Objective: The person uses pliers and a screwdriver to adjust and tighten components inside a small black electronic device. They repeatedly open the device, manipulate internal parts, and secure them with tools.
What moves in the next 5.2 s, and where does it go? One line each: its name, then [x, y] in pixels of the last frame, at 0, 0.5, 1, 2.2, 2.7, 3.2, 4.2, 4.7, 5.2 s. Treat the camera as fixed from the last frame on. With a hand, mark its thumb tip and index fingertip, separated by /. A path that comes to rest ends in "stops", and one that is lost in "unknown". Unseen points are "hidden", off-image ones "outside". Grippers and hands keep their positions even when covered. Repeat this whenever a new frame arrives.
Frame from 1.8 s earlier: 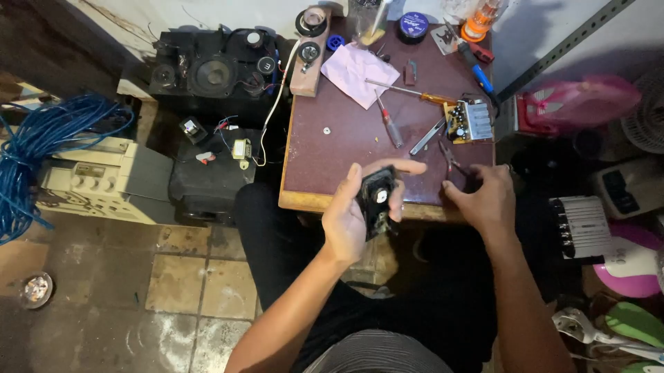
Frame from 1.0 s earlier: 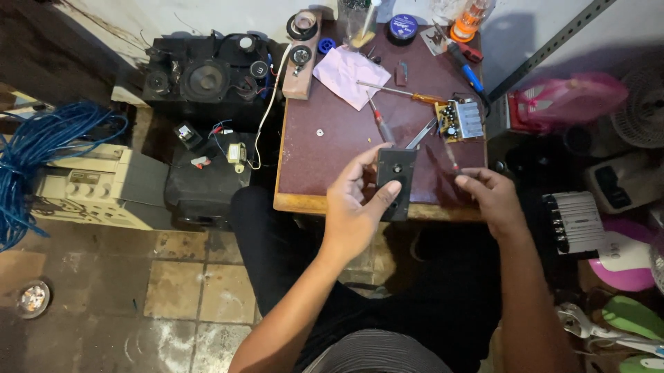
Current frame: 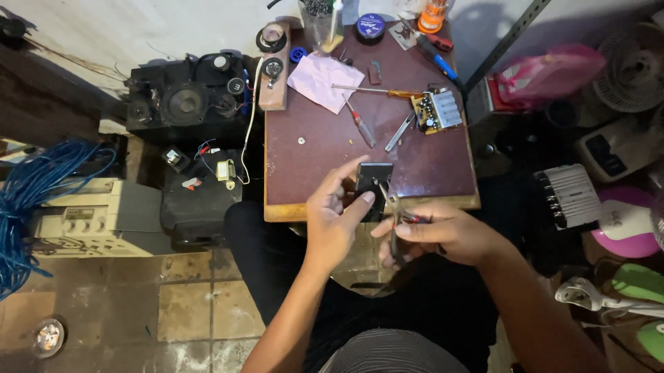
small black plastic device casing: [372, 189] [378, 195] [371, 201] [374, 206] [373, 207] [350, 202] [358, 212] [373, 215] [370, 218]
needle-nose pliers with dark handles: [398, 217] [401, 215] [393, 217] [387, 223] [384, 229] [392, 233] [414, 200] [416, 193] [427, 203]
left hand: [371, 196]/[364, 158] [378, 200]/[374, 162] [356, 182]/[388, 165] [363, 186]/[385, 182] [364, 193]/[389, 186] [335, 171]/[363, 166] [337, 179]/[407, 163] [344, 182]/[413, 171] [351, 182]/[417, 168]
right hand: [397, 233]/[377, 233] [398, 226]/[386, 236] [383, 230]/[391, 252] [380, 234]/[385, 260] [377, 241]/[381, 269] [378, 241]/[390, 260] [422, 192]/[415, 180] [421, 188]/[422, 172] [437, 201]/[434, 180]

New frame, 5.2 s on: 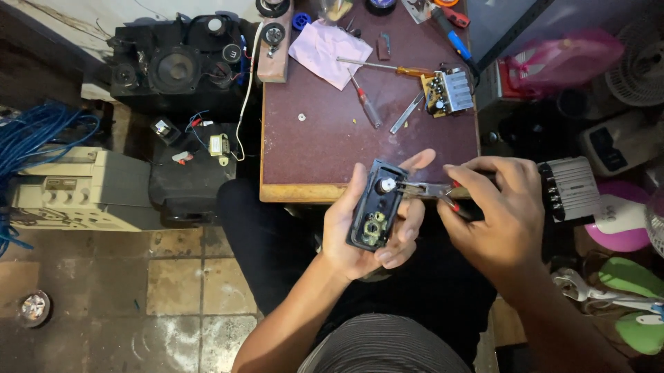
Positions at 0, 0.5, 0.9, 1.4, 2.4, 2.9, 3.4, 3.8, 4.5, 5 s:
small black plastic device casing: [377, 205] [382, 210] [381, 210] [381, 204] [412, 246] [363, 201] [348, 198] [352, 204] [345, 215] [344, 221]
needle-nose pliers with dark handles: [438, 192] [432, 205] [432, 207] [424, 209] [456, 229] [421, 191] [388, 207] [388, 211] [386, 219] [388, 224]
left hand: [360, 165]/[431, 153] [366, 173]/[428, 152] [371, 184]/[418, 154] [371, 191]/[408, 169] [392, 241]/[447, 220] [338, 212]/[384, 171] [359, 217]/[338, 160] [378, 219]/[343, 181] [376, 211]/[340, 208] [373, 214]/[338, 212]
right hand: [448, 189]/[448, 167] [427, 207]/[426, 187] [420, 210]/[420, 194] [406, 210]/[412, 208] [446, 215]/[451, 210] [416, 186]/[424, 176] [385, 202]/[393, 195] [396, 200]/[385, 192] [382, 210]/[379, 208] [376, 226]/[367, 209]

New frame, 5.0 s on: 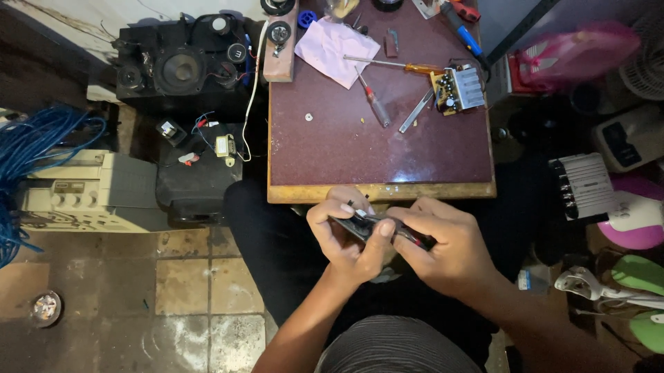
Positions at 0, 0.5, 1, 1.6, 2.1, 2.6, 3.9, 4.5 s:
small black plastic device casing: [358, 226] [359, 227] [360, 228] [346, 208] [326, 209] [327, 206] [328, 215] [329, 215]
needle-nose pliers with dark handles: [405, 230] [399, 226] [402, 232] [404, 176] [399, 157] [405, 158] stops
small screwdriver with red and clear handle: [373, 102] [373, 102] [373, 102] [373, 102] [373, 102] [370, 94] [365, 237] [369, 240]
left hand: [388, 219]/[351, 217] [390, 232]/[353, 217] [395, 228]/[357, 224] [296, 192]/[357, 160] [298, 180]/[329, 167] [310, 190]/[329, 168] [307, 214]/[318, 190] [309, 223]/[316, 197]
right hand: [390, 230]/[381, 213] [406, 215]/[393, 202] [387, 228]/[378, 231] [400, 185]/[417, 168] [391, 161]/[409, 155] [371, 114]/[383, 99] [376, 242]/[366, 228] [376, 245]/[366, 231]

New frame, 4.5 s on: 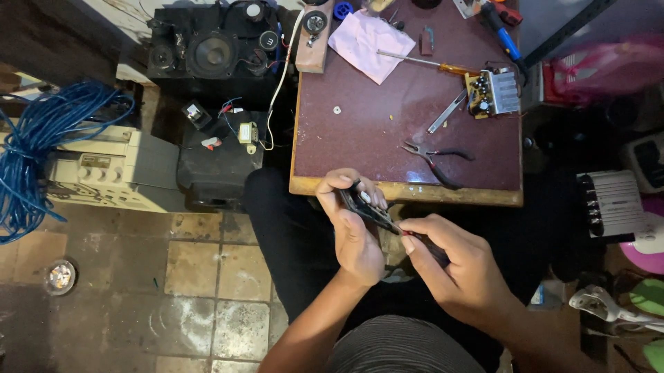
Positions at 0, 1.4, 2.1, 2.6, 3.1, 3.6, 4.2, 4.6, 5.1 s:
small black plastic device casing: [365, 207] [357, 210] [361, 209] [329, 186] [334, 189] [348, 119] [356, 110] stops
small screwdriver with red and clear handle: [409, 235] [386, 238] [386, 233] [414, 176] [386, 113] [391, 140] stops
left hand: [346, 214]/[352, 189] [345, 209]/[348, 200] [351, 208]/[354, 197] [322, 169]/[319, 159] [331, 168]/[325, 156] [348, 109]/[341, 85] [367, 117]/[351, 78] [364, 117]/[355, 78] [362, 123]/[356, 81]
right hand: [407, 243]/[396, 228] [390, 246]/[382, 242] [397, 237]/[391, 242] [403, 178]/[403, 173] [374, 128]/[389, 123] [404, 36]/[401, 28] [372, 83]/[378, 77] [362, 107]/[367, 98] [369, 109]/[367, 98]

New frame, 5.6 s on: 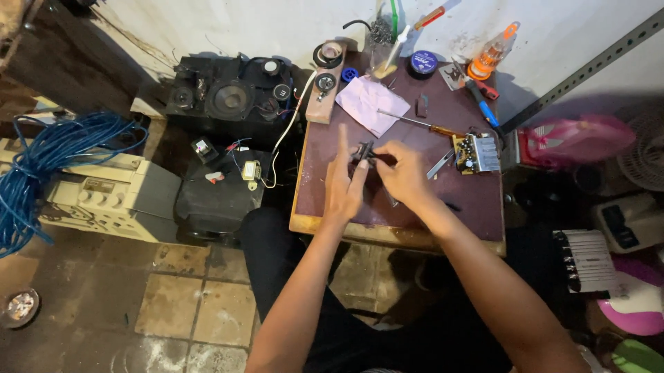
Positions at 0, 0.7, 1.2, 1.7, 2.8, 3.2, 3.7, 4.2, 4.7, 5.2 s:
small screwdriver with red and clear handle: [392, 198] [392, 198] [392, 198] [392, 198] [392, 198] [382, 174] [401, 166] [387, 155] stops
small black cylindrical piece: [373, 156] [382, 159] [385, 160] hidden hidden [411, 151] stops
left hand: [364, 164]/[342, 126] [370, 167]/[339, 127] [373, 168]/[347, 129] [367, 163]/[358, 136] [344, 153]/[348, 144] [355, 154]/[353, 148] [344, 159]/[354, 163] [363, 175]/[369, 150] stops
right hand: [377, 160]/[373, 150] [379, 160]/[381, 155] [382, 161]/[383, 161] [376, 163]/[379, 157] [385, 156]/[399, 160] [382, 188]/[389, 178] [395, 177]/[392, 174] [374, 161]/[378, 161] [372, 159]/[378, 167] [370, 161]/[386, 173]

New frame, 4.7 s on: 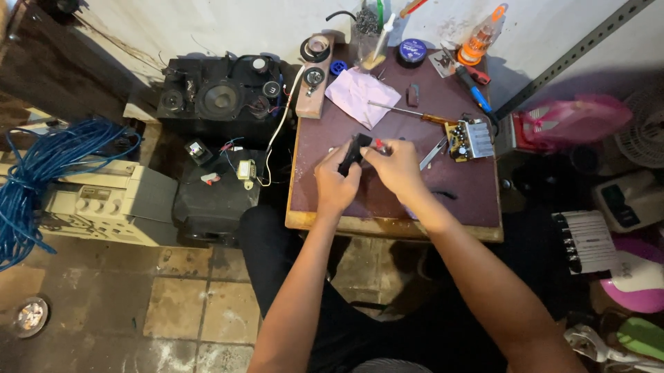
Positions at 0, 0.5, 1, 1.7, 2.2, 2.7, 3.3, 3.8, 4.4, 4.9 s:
small black plastic device casing: [354, 153] [354, 155] [355, 155] [356, 157] [353, 155] [342, 158] [364, 164] [371, 178] [377, 187] [375, 190]
small screwdriver with red and clear handle: [380, 146] [376, 147] [377, 147] [382, 144] [390, 142] [398, 156] [393, 182] [440, 195] [424, 199] [412, 194]
left hand: [355, 164]/[355, 140] [355, 166]/[358, 141] [357, 167]/[359, 140] [356, 168]/[361, 142] [357, 164]/[352, 143] [344, 148]/[343, 147] [365, 155]/[372, 151] [354, 155]/[387, 160] [369, 164]/[391, 149] [365, 171]/[384, 171]
right hand: [364, 151]/[370, 159] [362, 153]/[378, 165] [364, 155]/[372, 157] [368, 155]/[371, 157] [374, 149]/[377, 149] [380, 164]/[379, 161] [364, 183]/[362, 163] [420, 196]/[412, 178] [411, 206]/[404, 193] [404, 195]/[395, 190]

